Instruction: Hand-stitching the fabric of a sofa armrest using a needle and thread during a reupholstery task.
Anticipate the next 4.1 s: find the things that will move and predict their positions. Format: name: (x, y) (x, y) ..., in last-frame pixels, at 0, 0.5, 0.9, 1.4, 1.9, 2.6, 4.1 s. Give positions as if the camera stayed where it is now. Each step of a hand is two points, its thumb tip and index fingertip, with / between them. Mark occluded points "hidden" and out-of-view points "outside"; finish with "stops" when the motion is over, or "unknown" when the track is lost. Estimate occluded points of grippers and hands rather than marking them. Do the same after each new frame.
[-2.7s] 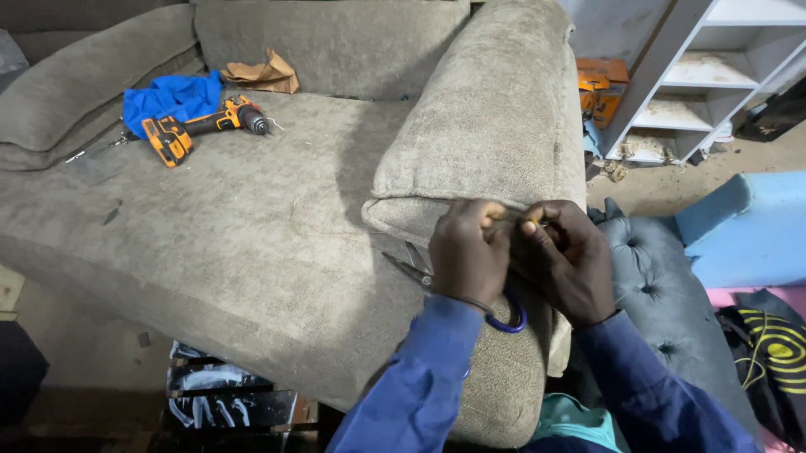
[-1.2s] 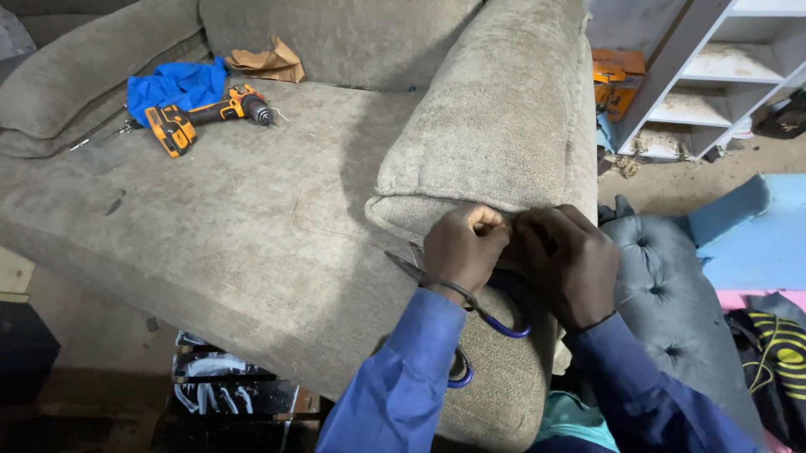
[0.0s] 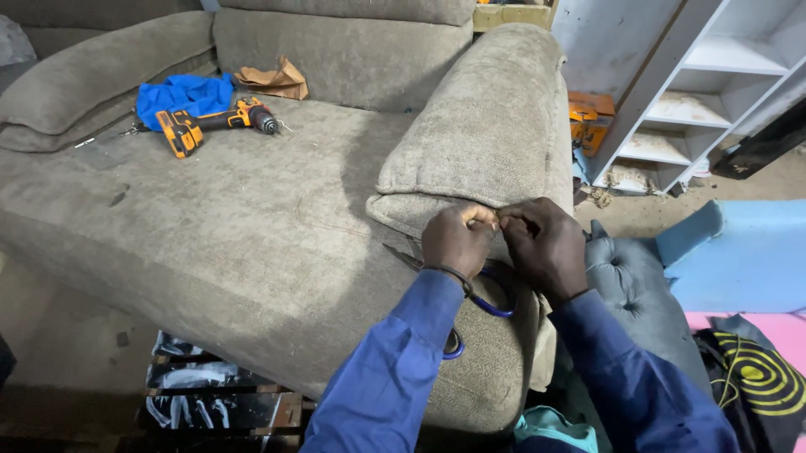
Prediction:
left hand: (483, 226)/(498, 224) (487, 221)/(489, 216) (488, 218)/(491, 215) (505, 217)/(499, 233) (494, 228)/(494, 227) (490, 229)/(494, 227) (491, 221)/(489, 226)
right hand: (502, 219)/(500, 212) (502, 217)/(507, 217) (506, 214)/(513, 215) (517, 230)/(515, 233) (505, 221)/(519, 225) (497, 217)/(505, 212) (502, 222)/(503, 220)

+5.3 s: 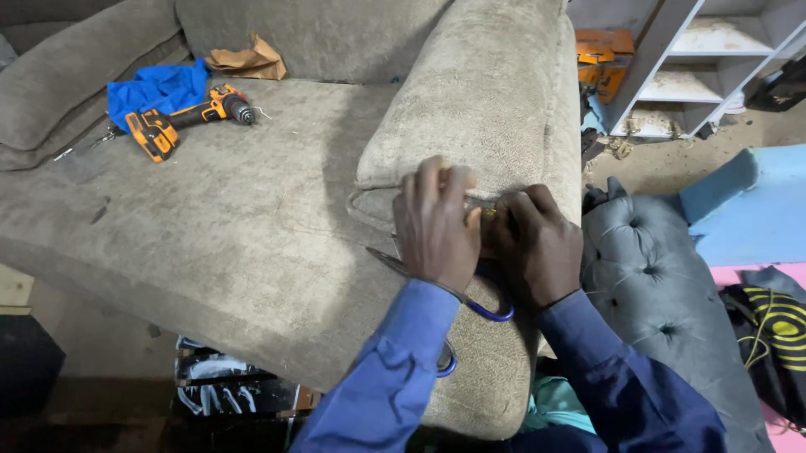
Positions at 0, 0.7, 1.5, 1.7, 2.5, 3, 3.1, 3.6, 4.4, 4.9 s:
left hand: (475, 211)/(465, 183) (474, 209)/(477, 204) (473, 209)/(476, 203) (475, 204)/(477, 201) (467, 188)/(472, 199) (469, 190)/(474, 203) (469, 193)/(474, 199) (469, 190)/(478, 195) (492, 212)/(480, 188) (496, 208)/(498, 196)
right hand: (497, 210)/(503, 212) (497, 216)/(498, 209) (494, 216)/(495, 207) (494, 221)/(495, 208) (494, 222)/(500, 211) (493, 223)/(495, 211) (491, 223)/(498, 211) (491, 230)/(499, 209) (526, 227)/(532, 212) (511, 263)/(517, 252)

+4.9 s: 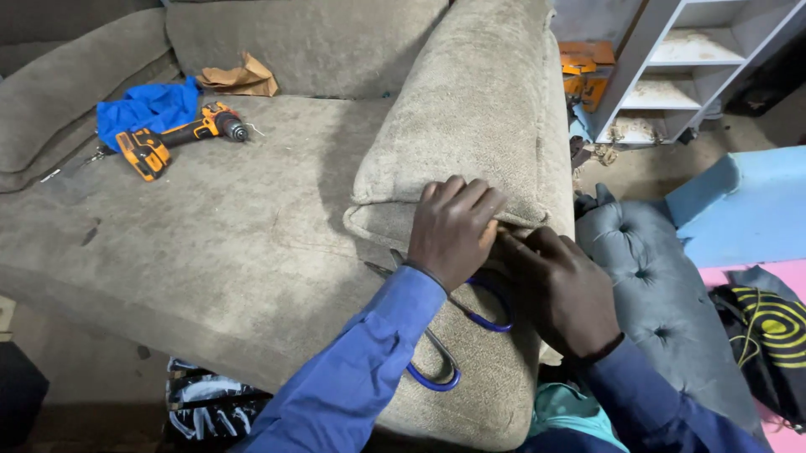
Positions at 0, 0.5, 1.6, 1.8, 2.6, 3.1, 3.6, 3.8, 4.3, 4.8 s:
curved metal needle: hidden hidden hidden hidden hidden hidden hidden outside (724, 403) (695, 405)
thin tan sewing thread: hidden hidden (453, 266) (425, 292) (440, 300) (470, 312) (734, 381) (728, 408) (714, 398) (715, 393)
left hand: (494, 220)/(496, 207) (490, 223)/(493, 210) (385, 246)/(387, 242) (369, 277)/(376, 267) (388, 286)/(389, 285) (385, 299)/(385, 298) (710, 390)/(710, 389) (710, 412)/(709, 417) (713, 406)/(699, 402) (543, 344)/(522, 363)
right hand: (512, 273)/(516, 262) (509, 265)/(505, 258) (513, 287)/(503, 276) (470, 322)/(456, 306) (562, 289)/(582, 307) (550, 367)/(528, 341) (764, 391)/(724, 396) outside/(805, 394) (750, 368)/(720, 358) outside

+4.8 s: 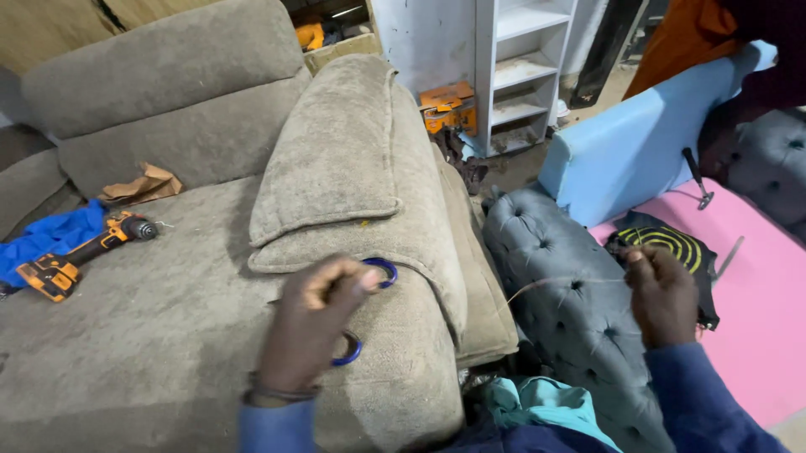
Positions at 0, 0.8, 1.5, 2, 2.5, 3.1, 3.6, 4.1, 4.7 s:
curved metal needle: (521, 293) (499, 309) hidden hidden hidden (440, 276) (452, 279) (508, 256) (502, 257)
thin tan sewing thread: (542, 283) (497, 311) (461, 276) (301, 276) (349, 280) (421, 286) (435, 281) stops
left hand: (374, 273)/(371, 296) (488, 304)/(486, 311) (310, 318)/(305, 326) (254, 274)/(239, 299) (375, 287)/(373, 281) (397, 291)/(401, 292) (413, 281)/(415, 279) (419, 282)/(425, 280) (416, 283)/(423, 284)
right hand: (635, 254)/(625, 256) (511, 310)/(486, 294) (594, 245)/(592, 246) (569, 273)/(567, 262) (510, 274)/(495, 255) (486, 283)/(460, 297) (495, 297)/(474, 314) (502, 286)/(478, 304) (496, 287)/(474, 307)

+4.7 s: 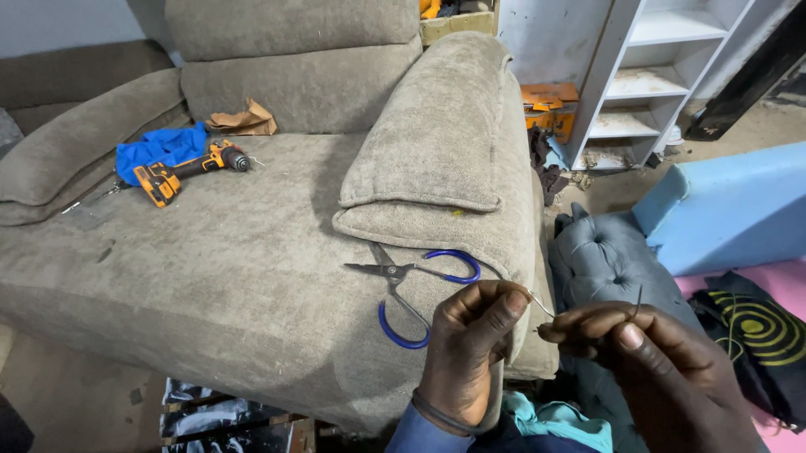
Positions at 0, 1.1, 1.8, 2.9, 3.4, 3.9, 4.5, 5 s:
curved metal needle: (639, 301) (652, 285) (643, 304) outside hidden hidden hidden hidden
thin tan sewing thread: (540, 305) (617, 327) (606, 327) (639, 312) (722, 305) outside outside hidden
left hand: (521, 297)/(525, 299) (608, 319)/(605, 335) (584, 309)/(579, 326) (476, 236)/(480, 255) (737, 308)/(710, 317) outside/(775, 295) outside/(788, 258) outside
right hand: (623, 332)/(585, 344) (658, 327)/(636, 327) (676, 331)/(652, 328) outside (756, 347)/(729, 324) outside/(797, 307) outside (761, 293)/(758, 290)

